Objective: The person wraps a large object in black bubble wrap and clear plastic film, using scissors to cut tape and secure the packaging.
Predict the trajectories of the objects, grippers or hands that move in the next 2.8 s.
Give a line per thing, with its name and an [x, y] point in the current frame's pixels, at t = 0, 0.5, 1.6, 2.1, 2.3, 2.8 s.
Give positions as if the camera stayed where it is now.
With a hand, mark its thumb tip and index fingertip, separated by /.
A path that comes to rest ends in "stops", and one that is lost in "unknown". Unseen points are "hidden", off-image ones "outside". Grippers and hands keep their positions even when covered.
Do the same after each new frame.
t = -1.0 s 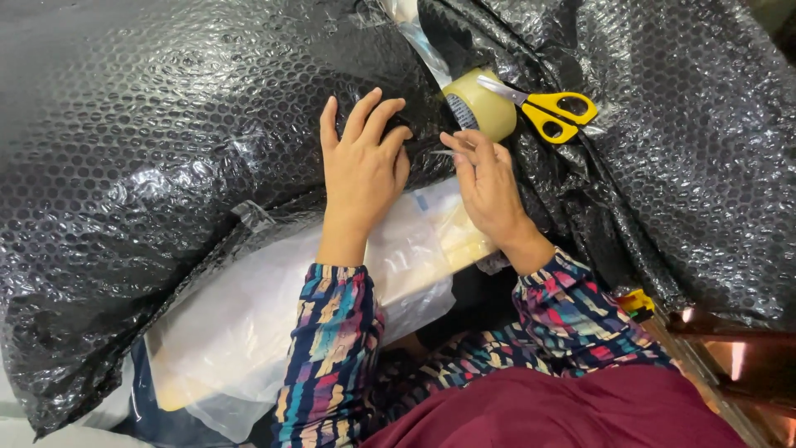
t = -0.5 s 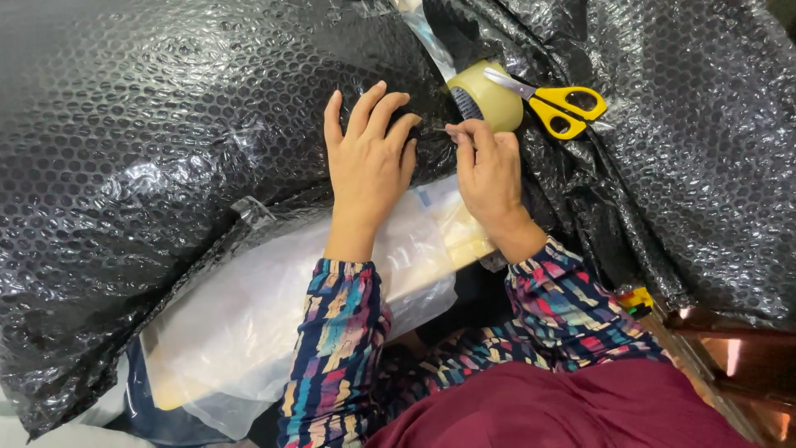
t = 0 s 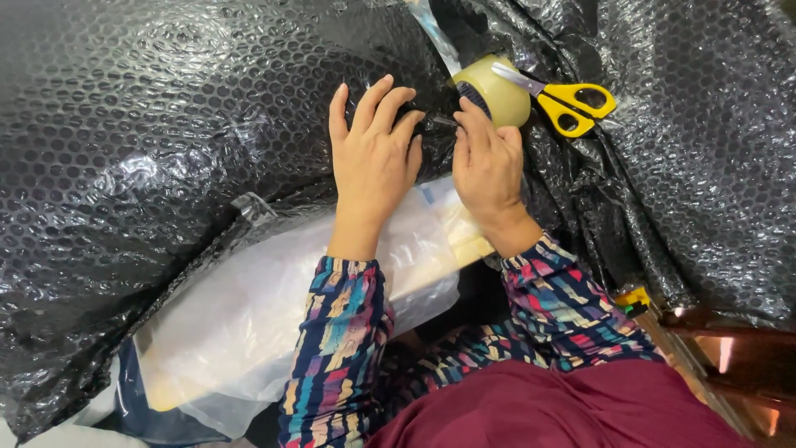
right hand: [462, 129]/[457, 114] [441, 143]/[439, 129] [429, 164]/[436, 126] [435, 186]/[434, 161] [433, 189]/[437, 171] [446, 156]/[437, 122]

